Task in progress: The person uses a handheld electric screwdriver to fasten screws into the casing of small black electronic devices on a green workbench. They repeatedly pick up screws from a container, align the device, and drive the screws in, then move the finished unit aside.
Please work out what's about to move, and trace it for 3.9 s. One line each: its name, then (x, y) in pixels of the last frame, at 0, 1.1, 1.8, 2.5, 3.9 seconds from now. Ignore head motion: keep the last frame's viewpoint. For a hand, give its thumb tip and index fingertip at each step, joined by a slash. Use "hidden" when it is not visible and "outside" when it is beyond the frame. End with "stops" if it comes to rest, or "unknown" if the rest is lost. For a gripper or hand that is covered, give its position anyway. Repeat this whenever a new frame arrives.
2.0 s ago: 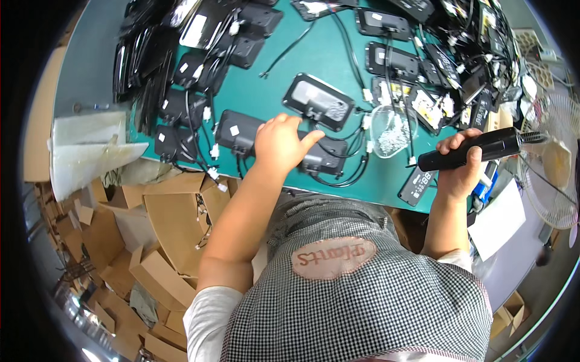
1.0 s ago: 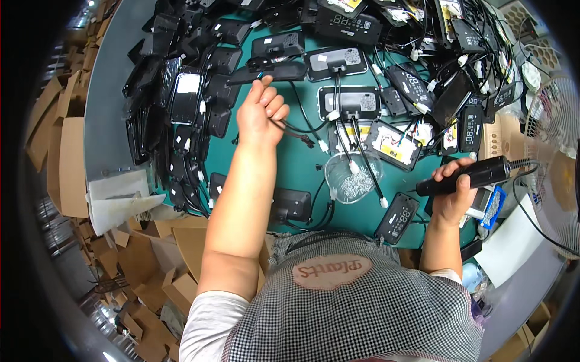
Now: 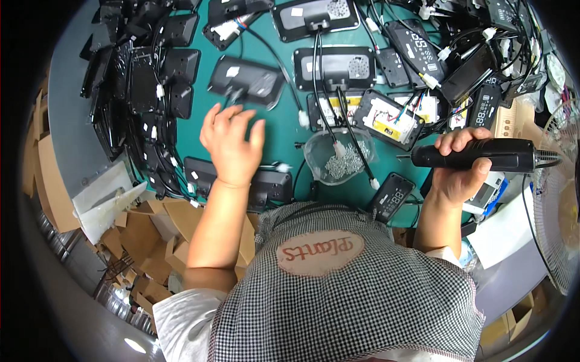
black electric screwdriver: (473, 155) (456, 154) (424, 71) (322, 7) (440, 73)
left hand: (255, 123)/(249, 112) (345, 158)/(348, 151) (310, 93)/(317, 101) (282, 21)/(272, 20) (330, 174)/(332, 169)
right hand: (487, 168)/(477, 126) (482, 179)/(466, 122) (502, 119)/(449, 25) (342, 22)/outside (519, 133)/(463, 25)

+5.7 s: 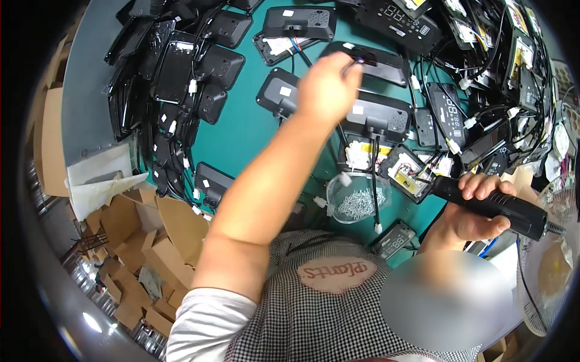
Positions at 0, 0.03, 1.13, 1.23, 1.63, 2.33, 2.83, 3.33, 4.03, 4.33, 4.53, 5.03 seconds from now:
black electric screwdriver: (489, 205) (489, 205) (465, 214) (462, 216) (453, 213) (415, 200) (401, 180) (348, 148) (337, 143) (432, 164) (447, 180) (456, 189)
black display unit with cables: (366, 63) (366, 62) (292, 81) stops
left hand: (357, 73)/(347, 69) (348, 70)/(340, 65) (356, 215)/(360, 210) (357, 212)/(360, 209) (364, 207)/(359, 202) (324, 180)/(334, 184) (322, 174)/(329, 172) (297, 127)/(295, 108) (299, 125)/(295, 107) (337, 191)/(343, 179) (357, 209)/(359, 204) (363, 199)/(363, 197)
right hand: (503, 236)/(504, 183) (504, 236)/(505, 183) (480, 248)/(479, 186) (477, 250)/(476, 188) (469, 247)/(467, 185) (462, 259)/(446, 168) (451, 234)/(425, 142) (352, 179)/(356, 117) (325, 163)/(334, 116) (467, 227)/(457, 133) (477, 243)/(474, 150) (488, 239)/(479, 165)

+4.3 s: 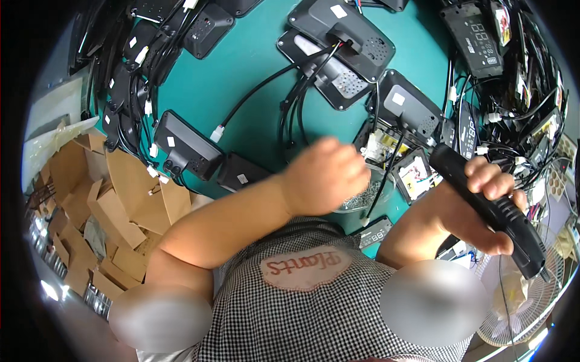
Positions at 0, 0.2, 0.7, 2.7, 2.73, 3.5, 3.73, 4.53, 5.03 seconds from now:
black electric screwdriver: (489, 206) (492, 222) (490, 228) (475, 141) (474, 137) (457, 126) (451, 125) (485, 158) (474, 169)
left hand: (352, 183)/(364, 171) (356, 201)/(358, 195) (373, 196)/(373, 193) (349, 94)/(368, 71) (350, 95)/(368, 71) (353, 97)/(370, 69) (355, 98)/(370, 69) (384, 116)/(383, 118) (350, 113)/(352, 105)
right hand: (499, 268)/(525, 197) (498, 279)/(523, 211) (499, 274)/(515, 218) (484, 163)/(488, 113) (480, 154)/(484, 108) (436, 139)/(452, 84) (443, 144)/(458, 95) (521, 215)/(524, 142) (490, 214)/(497, 152)

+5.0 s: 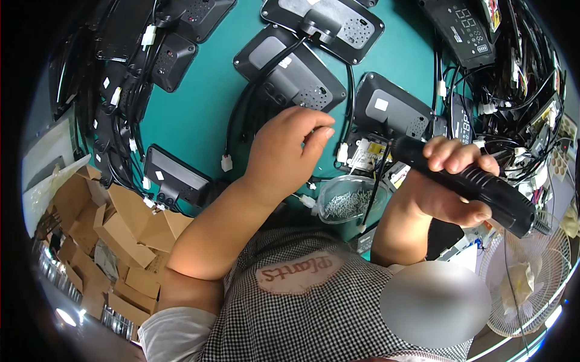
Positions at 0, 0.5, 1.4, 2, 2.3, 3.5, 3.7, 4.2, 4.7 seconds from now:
black electric screwdriver: (465, 181) (430, 191) (450, 197) (466, 202) (462, 192) (444, 136) (441, 133) (423, 140) (441, 119)
left hand: (325, 130)/(326, 120) (315, 178)/(317, 170) (345, 144)/(343, 139) (345, 161)/(345, 166) (352, 163)/(348, 169) (296, 110)/(306, 83) stops
right hand: (483, 229)/(491, 159) (449, 233)/(449, 168) (471, 242)/(479, 174) (498, 253)/(505, 183) (504, 241)/(504, 172) (443, 176)/(459, 102) (440, 173)/(456, 98) (405, 175)/(422, 89) (429, 130)/(443, 85)

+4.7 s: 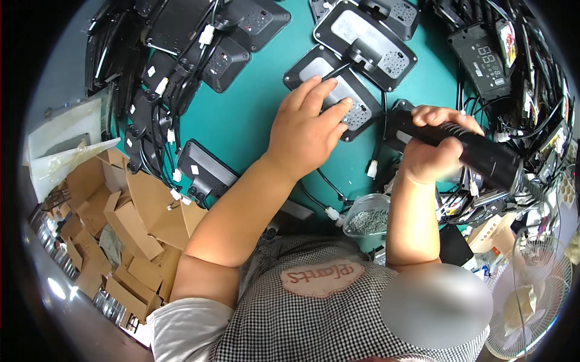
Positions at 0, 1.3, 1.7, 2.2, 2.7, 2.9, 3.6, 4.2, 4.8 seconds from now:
black electric screwdriver: (460, 145) (495, 276) (492, 287) (490, 296) (477, 318) (472, 320) (392, 352) (371, 348) (394, 331)
black display unit with cables: (333, 91) (331, 98) (356, 102) (346, 97) (491, 209) (116, 244) (173, 198) hidden hidden
black display unit with cables: (366, 46) (355, 61) (426, 118) (416, 112) (458, 268) (158, 317) (170, 192) hidden hidden
black display unit with cables: (408, 122) (408, 122) (408, 122) (408, 122) (446, 110) (198, 240) (173, 178) hidden hidden
black display unit with cables: (292, 215) (292, 215) (292, 215) (292, 215) (292, 215) (292, 215) (292, 215) (292, 215) (290, 198)
left hand: (341, 126)/(350, 104) (320, 110)/(321, 116) (410, 162)/(408, 145) (406, 162)/(387, 154) (348, 325)/(337, 286) (110, 320)/(118, 301) (152, 206)/(153, 203) (236, 237)/(240, 227) (276, 203)/(299, 185)
right hand: (451, 153)/(463, 117) (495, 296)/(510, 262) (491, 303)/(506, 272) (488, 310)/(503, 280) (474, 331)/(493, 305) (473, 329)/(489, 309) outside/(421, 345) outside/(394, 341) (398, 347)/(414, 321)

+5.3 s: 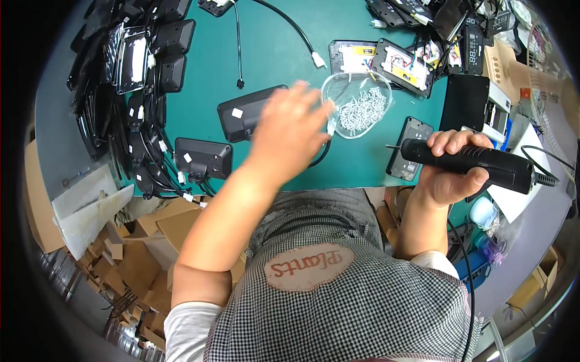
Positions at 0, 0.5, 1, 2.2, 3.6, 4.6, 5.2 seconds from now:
black electric screwdriver: (468, 163) (474, 152) (478, 146) (355, 126) (321, 65) (324, 120) (309, 132)
left hand: (317, 136)/(328, 105) (365, 109)/(361, 103) (365, 99)/(366, 105) (272, 139)/(284, 145) (238, 119)/(248, 105) (269, 151)/(275, 161) (261, 127)/(250, 108)
right hand: (485, 183)/(476, 134) (491, 173)/(481, 129) (495, 166)/(482, 123) (423, 173)/(371, 76) (346, 79)/(325, 35) (379, 138)/(327, 76) (324, 176)/(310, 108)

